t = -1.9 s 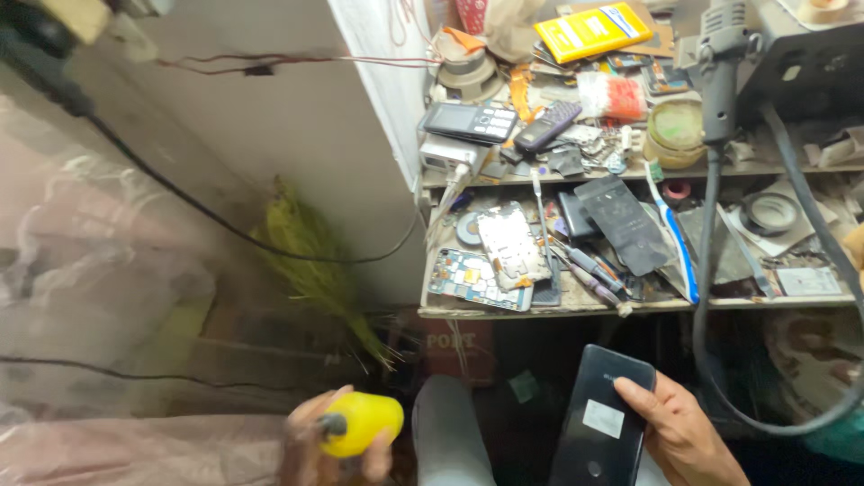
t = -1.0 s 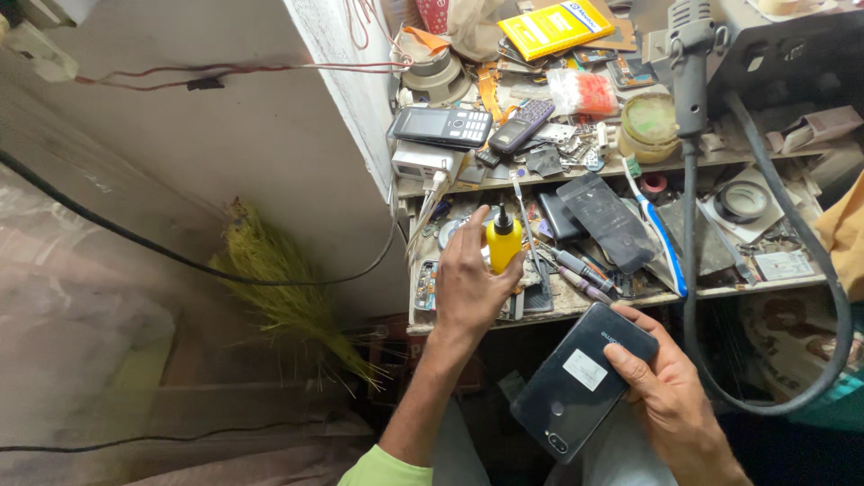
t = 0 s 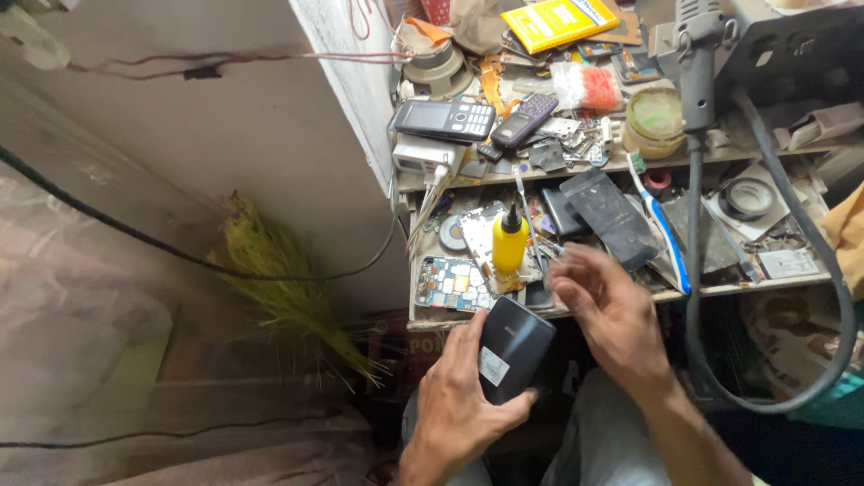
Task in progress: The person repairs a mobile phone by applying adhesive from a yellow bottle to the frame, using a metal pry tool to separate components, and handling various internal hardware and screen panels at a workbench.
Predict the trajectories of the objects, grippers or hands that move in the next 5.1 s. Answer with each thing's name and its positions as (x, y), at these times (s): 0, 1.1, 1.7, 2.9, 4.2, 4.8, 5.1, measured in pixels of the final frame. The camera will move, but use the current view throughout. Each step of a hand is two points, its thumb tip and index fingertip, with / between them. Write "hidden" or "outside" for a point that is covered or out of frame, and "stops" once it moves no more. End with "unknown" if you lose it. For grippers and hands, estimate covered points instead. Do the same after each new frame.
yellow squeeze bottle with needle tip: (509, 243) (623, 372) (629, 383) (601, 374) (665, 367) outside hidden
black smartphone with white sticker: (505, 358) (491, 406) (507, 416) (511, 418) (509, 390) (521, 376) (522, 383)
left hand: (531, 398)/(478, 307) (515, 434)/(458, 360) (534, 444)/(471, 372) (538, 451)/(474, 373) (531, 418)/(467, 346) (499, 375)/(473, 347) (484, 372)/(476, 352)
right hand: (561, 290)/(566, 253) (638, 411)/(620, 341) (654, 427)/(627, 352) (628, 411)/(600, 346) (670, 405)/(665, 341) (827, 5)/outside outside

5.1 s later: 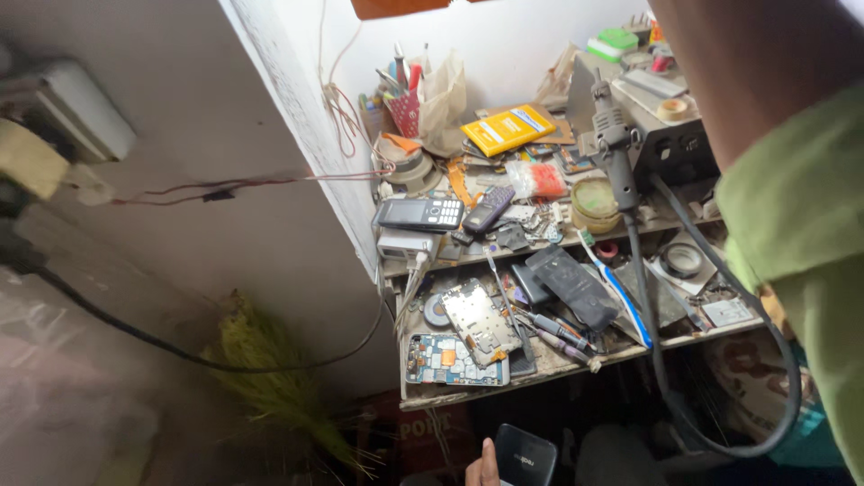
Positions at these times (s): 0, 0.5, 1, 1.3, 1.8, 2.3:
black smartphone with white sticker: (524, 460) outside outside outside (527, 484) (534, 479)
flat black screen panel: (572, 286) (572, 286) (572, 286) (576, 293) (629, 252) (750, 262)
left hand: (485, 453)/(475, 432) outside/(488, 451) outside/(488, 451) outside/(492, 449) outside/(489, 441) outside/(497, 435)

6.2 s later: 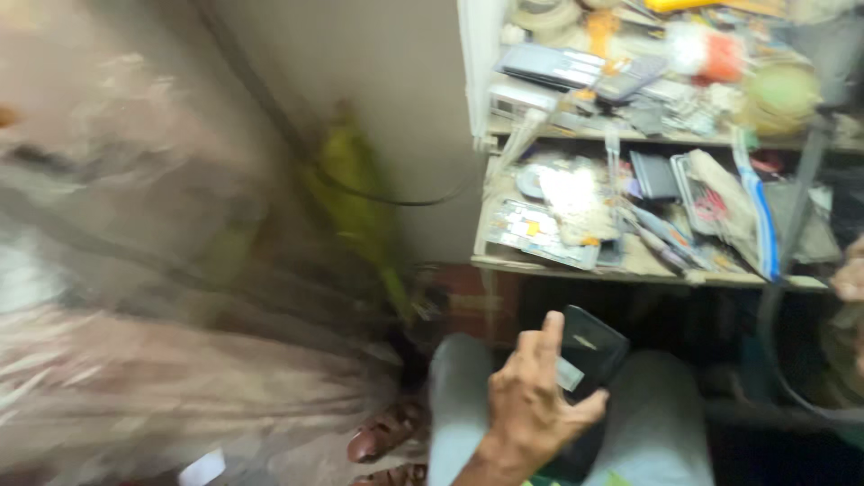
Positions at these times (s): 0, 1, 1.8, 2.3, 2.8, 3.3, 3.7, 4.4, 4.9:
black smartphone with white sticker: (583, 356) (640, 400) (637, 403) (638, 407) stops
slim metal blade pry tool: hidden hidden outside (714, 410) (710, 406) (837, 483) (840, 472) hidden hidden
left hand: (606, 404)/(557, 315) (654, 440)/(621, 344) (640, 433)/(617, 346) (637, 439)/(618, 351) (645, 448)/(617, 353) (647, 448)/(613, 356) (644, 445)/(612, 355) (648, 447)/(614, 354) (654, 451)/(612, 355)
right hand: (825, 284)/(815, 253) (711, 413)/(709, 381) (705, 416)/(699, 381) (702, 416)/(692, 388) (704, 414)/(694, 386) (708, 418)/(696, 382) (700, 412)/(690, 382) stops

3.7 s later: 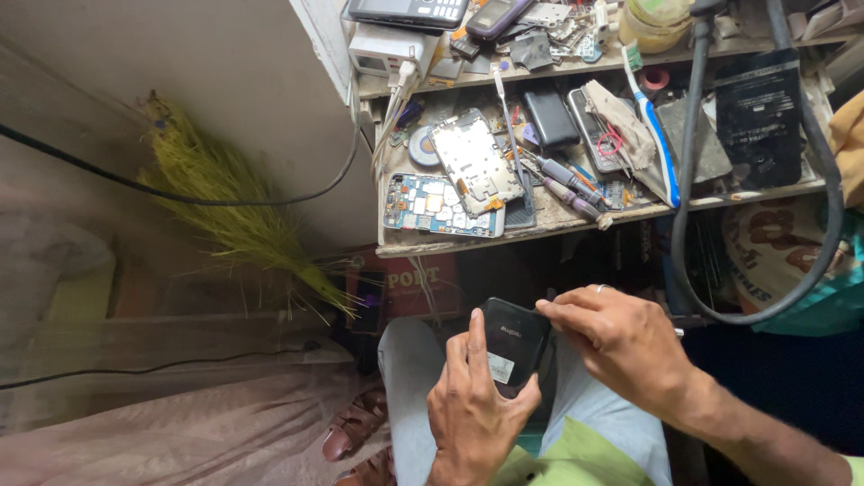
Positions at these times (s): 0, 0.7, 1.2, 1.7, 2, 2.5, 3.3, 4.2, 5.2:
black smartphone with white sticker: (510, 351) (512, 350) (512, 351) (511, 384) (515, 388) (520, 385) (519, 386) (511, 390) (510, 394)
slim metal blade pry tool: (678, 332) hidden hidden (564, 290) (619, 358) (632, 365) (621, 376) (636, 361) (644, 347)
left hand: (531, 376)/(472, 308) (535, 377)/(473, 306) (540, 379)/(472, 307) (552, 392)/(490, 319) (547, 385)/(498, 321) (546, 382)/(505, 318) (547, 383)/(481, 307) (539, 391)/(485, 307) (538, 403)/(489, 307)
right hand: (562, 326)/(544, 303) (561, 323)/(547, 303) (559, 325)/(547, 303) (584, 310)/(572, 291) (620, 335)/(592, 307) (586, 338)/(572, 314) (561, 344)/(557, 319) (573, 345)/(561, 322) (593, 352)/(572, 332)

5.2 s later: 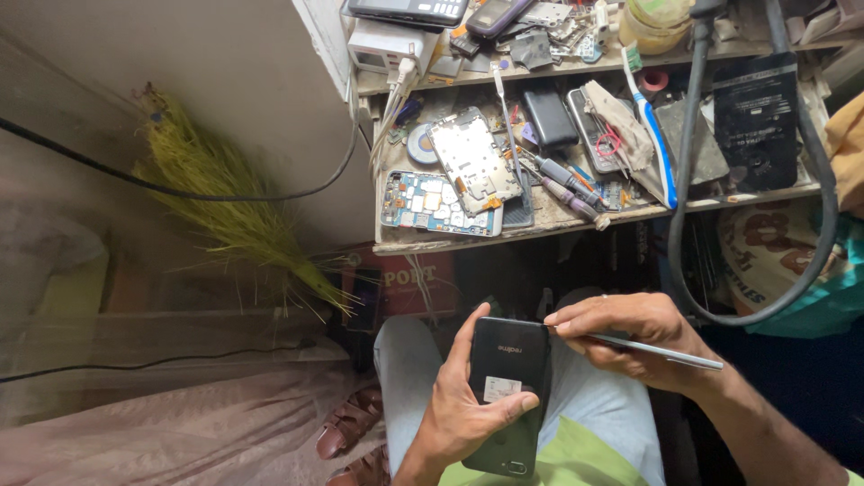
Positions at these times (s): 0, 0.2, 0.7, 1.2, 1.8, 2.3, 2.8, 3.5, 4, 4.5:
black smartphone with white sticker: (506, 393) (507, 393) (507, 393) (508, 393) (518, 396) (518, 399) (519, 397) (522, 402) (527, 399) (523, 378)
slim metal blade pry tool: (640, 347) (638, 352) (638, 329) (640, 326) (615, 329) (612, 348) (615, 329) (616, 320) (612, 316) (614, 309)
left hand: (534, 402)/(486, 306) (532, 401)/(486, 306) (531, 400)/(487, 307) (532, 398)/(490, 308) (544, 402)/(498, 309) (543, 403)/(498, 311) (543, 406)/(501, 310) (547, 410)/(509, 314) (545, 414)/(529, 338) (523, 410)/(520, 355)
right hand: (589, 352)/(568, 331) (583, 357)/(566, 334) (579, 342)/(564, 329) (581, 338)/(565, 325) (558, 339)/(542, 326) (552, 346)/(538, 332) (557, 344)/(542, 330) (561, 332)/(547, 319) (563, 334)/(548, 326) (571, 336)/(558, 325)

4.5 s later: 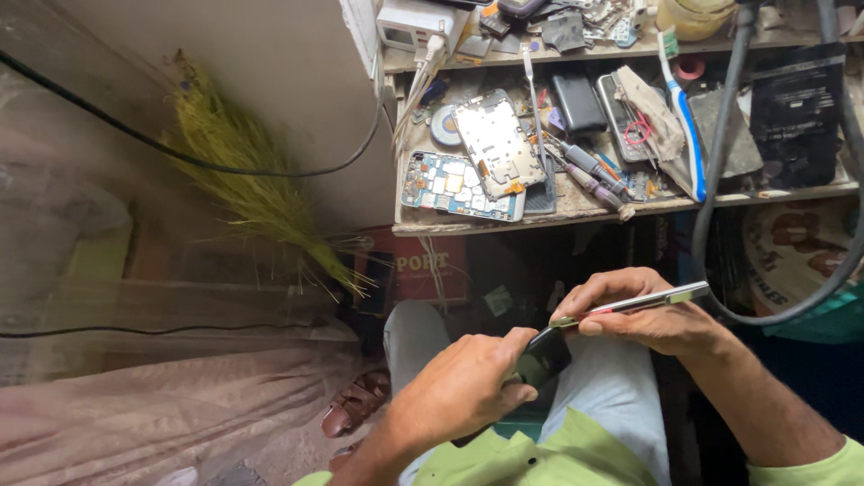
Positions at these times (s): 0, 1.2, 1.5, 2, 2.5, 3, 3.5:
black smartphone with white sticker: (535, 367) (543, 335) (541, 338) (543, 346) (552, 348) stops
slim metal blade pry tool: (632, 304) (634, 334) (648, 350) (636, 363) (703, 366) (690, 335) (682, 330)
left hand: (533, 399)/(532, 344) (536, 371)/(547, 286) (526, 376)/(542, 297) (514, 348)/(532, 318) (518, 358)/(537, 336) (517, 361)/(534, 330) (511, 363)/(534, 329)
right hand: (586, 329)/(573, 317) (576, 336)/(565, 326) (585, 342)/(574, 328) (578, 364)/(572, 347) (654, 354)/(628, 318) (627, 350)/(611, 333) (615, 348)/(600, 333)

